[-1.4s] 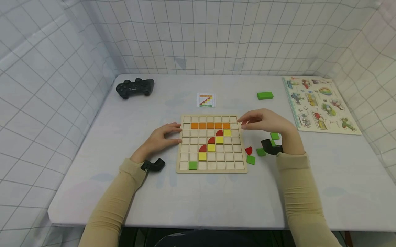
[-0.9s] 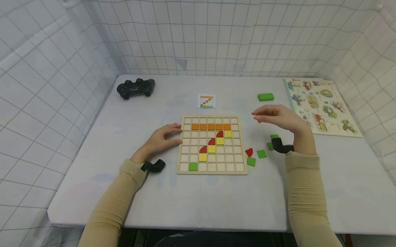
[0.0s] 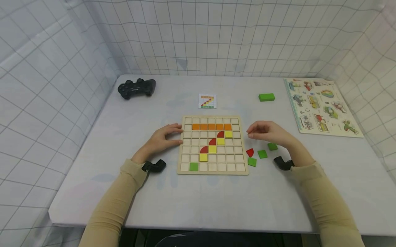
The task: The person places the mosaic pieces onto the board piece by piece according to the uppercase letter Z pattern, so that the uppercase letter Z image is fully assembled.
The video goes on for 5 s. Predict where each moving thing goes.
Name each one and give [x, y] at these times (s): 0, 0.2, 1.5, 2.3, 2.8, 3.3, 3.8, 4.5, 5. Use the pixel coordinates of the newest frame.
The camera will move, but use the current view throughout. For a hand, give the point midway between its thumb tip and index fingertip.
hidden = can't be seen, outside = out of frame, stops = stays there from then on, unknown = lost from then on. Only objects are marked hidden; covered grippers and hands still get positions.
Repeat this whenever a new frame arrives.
red quarter-circle mosaic piece: [250, 152] [250, 152] [250, 151] [251, 152] [253, 151] [250, 143] [220, 140] [195, 156] [195, 158]
right hand: [242, 135] [242, 140] [241, 152] [243, 154] [243, 153] [241, 145] [211, 143] [187, 153] [188, 156]

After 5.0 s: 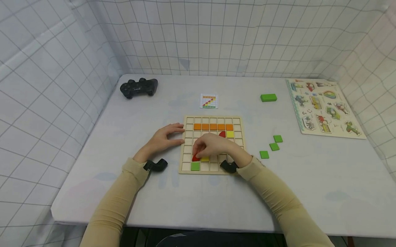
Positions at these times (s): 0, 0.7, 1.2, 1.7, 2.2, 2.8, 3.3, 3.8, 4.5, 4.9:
right hand: [189, 156] [190, 157] [190, 152] [205, 137] [242, 126] [263, 128] [267, 131] [269, 133] [271, 135] [271, 136]

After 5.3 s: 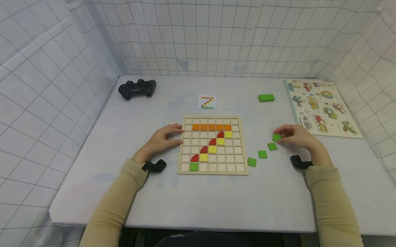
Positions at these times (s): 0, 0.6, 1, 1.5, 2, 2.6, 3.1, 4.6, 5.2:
green square mosaic tile: [277, 137] [258, 132] [225, 142] [204, 159] [203, 165] stops
right hand: [269, 137] [252, 132] [221, 140] [199, 158] [198, 163] [199, 164] [209, 149] [253, 145] [255, 149]

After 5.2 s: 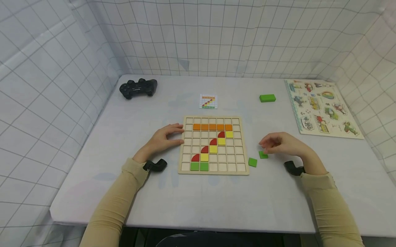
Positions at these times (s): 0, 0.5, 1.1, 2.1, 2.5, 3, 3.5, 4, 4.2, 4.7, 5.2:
green square mosaic tile: [264, 154] [264, 154] [263, 154] [261, 154] [244, 149] [220, 153] [213, 164] stops
right hand: [255, 149] [256, 151] [257, 152] [253, 154] [240, 149] [215, 151] [207, 160] [208, 164] [209, 165] [213, 161] [234, 145]

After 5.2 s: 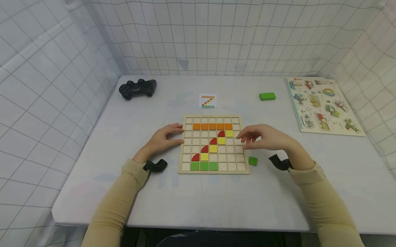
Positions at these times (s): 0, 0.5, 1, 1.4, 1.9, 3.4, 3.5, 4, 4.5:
green square mosaic tile: [253, 161] [253, 161] [253, 161] [253, 161] [253, 161] [254, 159] [254, 159] [250, 155] [232, 156]
right hand: [234, 144] [249, 147] [249, 151] [248, 155] [247, 156] [248, 159] [247, 159] [243, 155] [226, 155]

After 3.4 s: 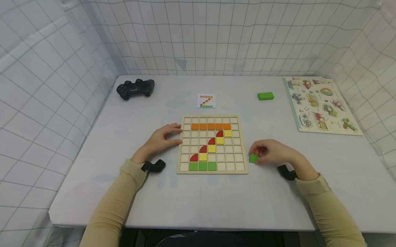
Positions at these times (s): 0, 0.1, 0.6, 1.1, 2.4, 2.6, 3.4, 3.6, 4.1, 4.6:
green square mosaic tile: [253, 158] [253, 158] [248, 155] [230, 156] [222, 165] stops
right hand: [246, 159] [246, 159] [242, 155] [225, 155] [217, 166] [217, 166] [240, 142] [251, 139] [261, 141] [263, 142]

